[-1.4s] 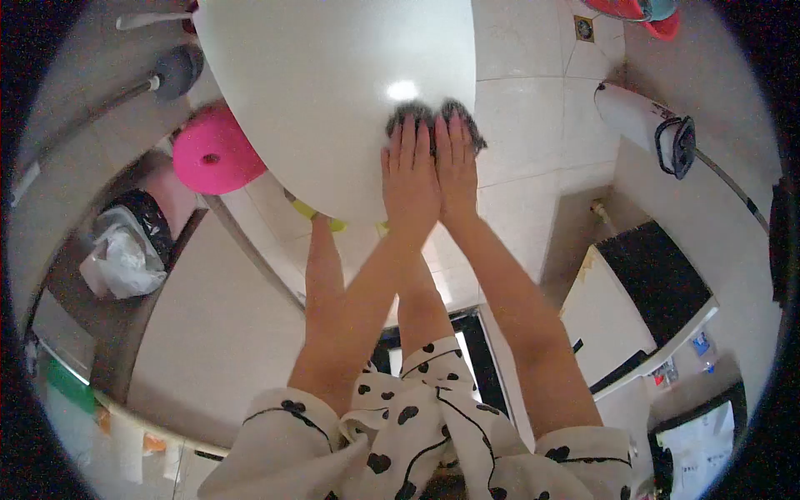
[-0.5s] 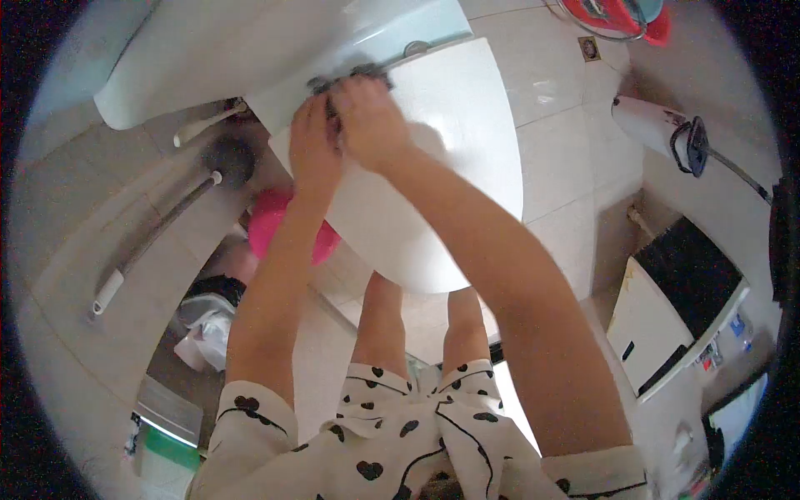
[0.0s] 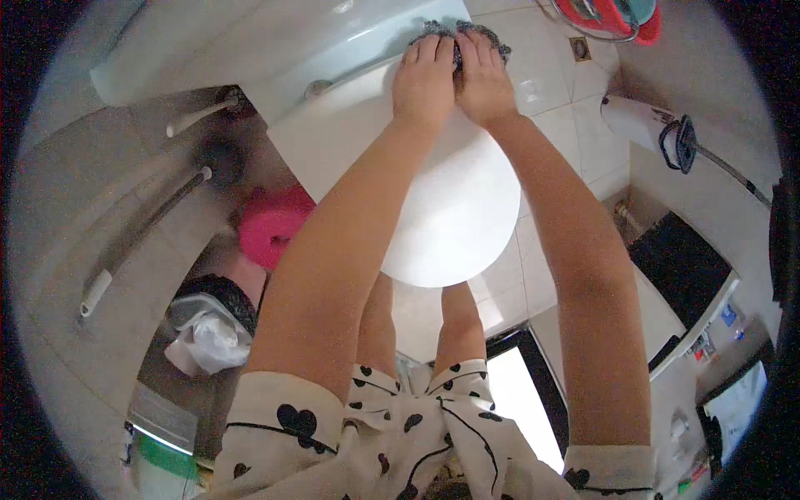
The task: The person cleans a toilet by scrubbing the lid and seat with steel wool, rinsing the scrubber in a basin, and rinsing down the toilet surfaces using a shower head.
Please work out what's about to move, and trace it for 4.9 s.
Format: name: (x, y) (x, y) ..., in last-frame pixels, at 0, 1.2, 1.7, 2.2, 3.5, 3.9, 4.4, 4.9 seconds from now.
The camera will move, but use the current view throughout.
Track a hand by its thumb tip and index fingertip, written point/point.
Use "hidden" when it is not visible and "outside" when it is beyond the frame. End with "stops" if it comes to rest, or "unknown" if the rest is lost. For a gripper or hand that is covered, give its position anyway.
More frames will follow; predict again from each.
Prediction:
steel wool scrubber: (458, 43) (485, 257) (487, 267) (508, 292) hidden hidden hidden (240, 32)
white toilet lid: (406, 162) (406, 162) (406, 162) (423, 188) outside outside stops
left hand: (448, 66)/(447, 38) (491, 282)/(494, 260) (488, 282)/(482, 266) (513, 311)/(509, 297) unknown
right hand: (448, 67)/(457, 33) (489, 270)/(497, 243) (492, 275)/(491, 247) (517, 303)/(508, 270) unknown

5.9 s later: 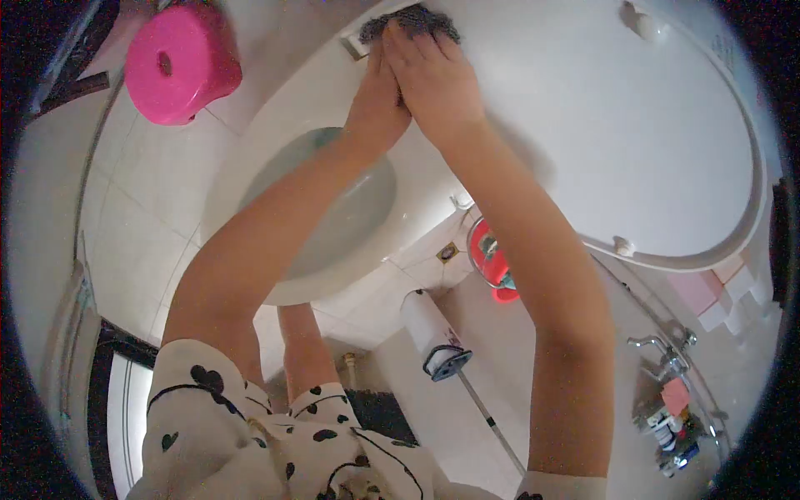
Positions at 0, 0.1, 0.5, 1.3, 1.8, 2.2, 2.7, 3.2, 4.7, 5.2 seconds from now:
steel wool scrubber: (410, 26) (409, 25) (613, 135) (461, 140) (558, 189) (456, 162) (428, 111) (439, 146) (458, 208) hidden
left hand: (409, 86)/(397, 35) (419, 88)/(410, 35) (593, 202)/(617, 155) (454, 207)/(462, 160) (538, 244)/(568, 215) (448, 221)/(464, 185) (469, 195)/(472, 150) (452, 213)/(471, 192) (531, 296)/(540, 283) (571, 293)/(574, 281)
right hand: (402, 73)/(391, 35) (413, 75)/(398, 36) (606, 184)/(636, 147) (477, 183)/(469, 147) (554, 221)/(583, 208) (475, 211)/(477, 181) (466, 181)/(471, 147) (461, 210)/(484, 193) (534, 298)/(551, 290) (555, 291)/(563, 274)

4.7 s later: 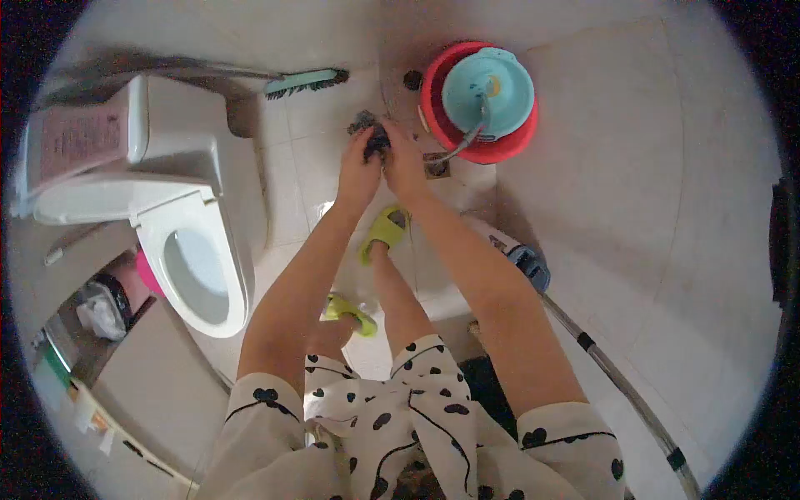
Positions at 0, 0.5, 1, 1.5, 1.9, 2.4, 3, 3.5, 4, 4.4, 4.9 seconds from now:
chrome shower head: (484, 107) (484, 107) (484, 107) (484, 107) (484, 107) (484, 107) (484, 107) (484, 107) (494, 125) (454, 143) (415, 143)
left hand: (372, 154)/(368, 129) (365, 95)/(362, 78) (356, 75)/(362, 62) unknown
right hand: (387, 149)/(384, 117) (379, 113)/(368, 86) (369, 100)/(373, 85) unknown

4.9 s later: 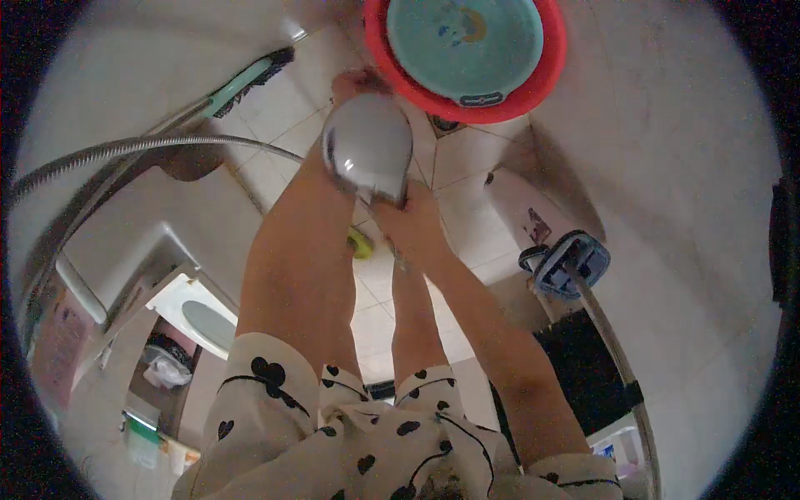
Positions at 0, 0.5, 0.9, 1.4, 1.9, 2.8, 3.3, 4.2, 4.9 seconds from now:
chrome shower head: (368, 147) (403, 66) (434, 50) (531, 181) (525, 111) (446, 46) (367, 94) (462, 73) (396, 82)
left hand: (361, 66)/(379, 63) (371, 105)/(392, 105) (381, 124)/(372, 150) (403, 196)/(377, 226) (403, 139)/(394, 159) (369, 92)/(369, 80) (363, 65)/(379, 65) (388, 99)/(379, 149) (345, 133)/(352, 122)
right hand: (373, 202)/(377, 191) (383, 120)/(382, 111) (409, 68)/(407, 61) (439, 50)/(432, 49) (442, 34)/(431, 34) (397, 65)/(405, 55) (374, 114)/(365, 117) (486, 18)/(448, 2) (469, 62)/(413, 37)

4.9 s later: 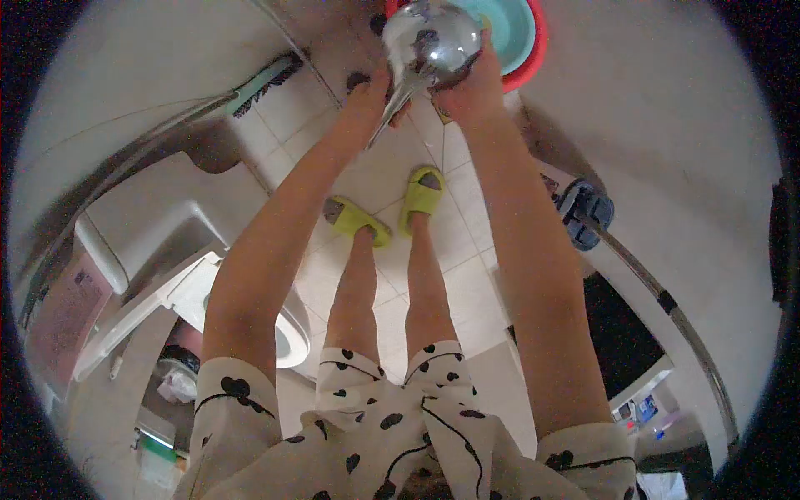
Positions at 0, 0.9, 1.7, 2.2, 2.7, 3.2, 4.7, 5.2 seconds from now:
chrome shower head: (431, 47) (321, 328) (209, 333) (185, 359) (168, 365) (161, 366) (109, 409) (112, 404)
left hand: (393, 87)/(392, 84) (266, 173)/(271, 168) (216, 349)/(217, 325) (215, 379)/(217, 365) (192, 378)/(202, 363) (183, 376)/(192, 363) (139, 412)/(135, 393) (89, 346)/(85, 350)
right hand: (488, 26)/(445, 14) (290, 317)/(295, 292) (188, 335)/(202, 314) (158, 339)/(162, 343) (161, 318)/(158, 308) (161, 302)/(162, 293) (111, 418)/(109, 400) (112, 422)/(108, 395)

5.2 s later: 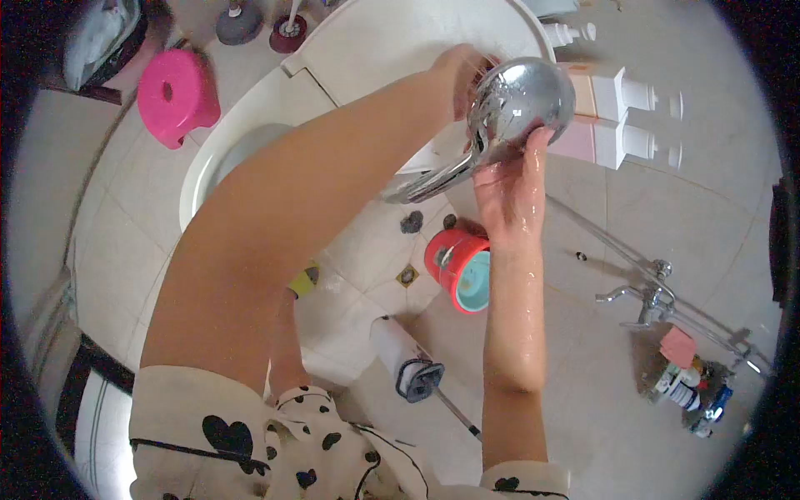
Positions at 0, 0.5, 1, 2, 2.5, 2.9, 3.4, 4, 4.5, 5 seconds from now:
chrome shower head: (519, 110) (503, 32) (422, 86) (491, 172) (395, 152) (349, 93) (292, 117) (220, 169) (200, 189) (189, 240)
left hand: (495, 62)/(510, 69) (427, 44)/(440, 48) (404, 61)/(419, 61) (451, 108)/(459, 110) (392, 112)/(412, 113) (313, 98)/(309, 80) (295, 113)/(295, 80) (249, 158)/(250, 124) (225, 158)/(230, 133) (218, 211)/(226, 188)
right hand: (549, 129)/(521, 110) (544, 39)/(513, 25) (453, 90)/(432, 92) (512, 180)/(495, 169) (419, 152)/(404, 144) (374, 89)/(364, 97) (311, 106)/(308, 122) (224, 166)/(232, 166) (203, 183)/(210, 181) (191, 237)/(201, 235)

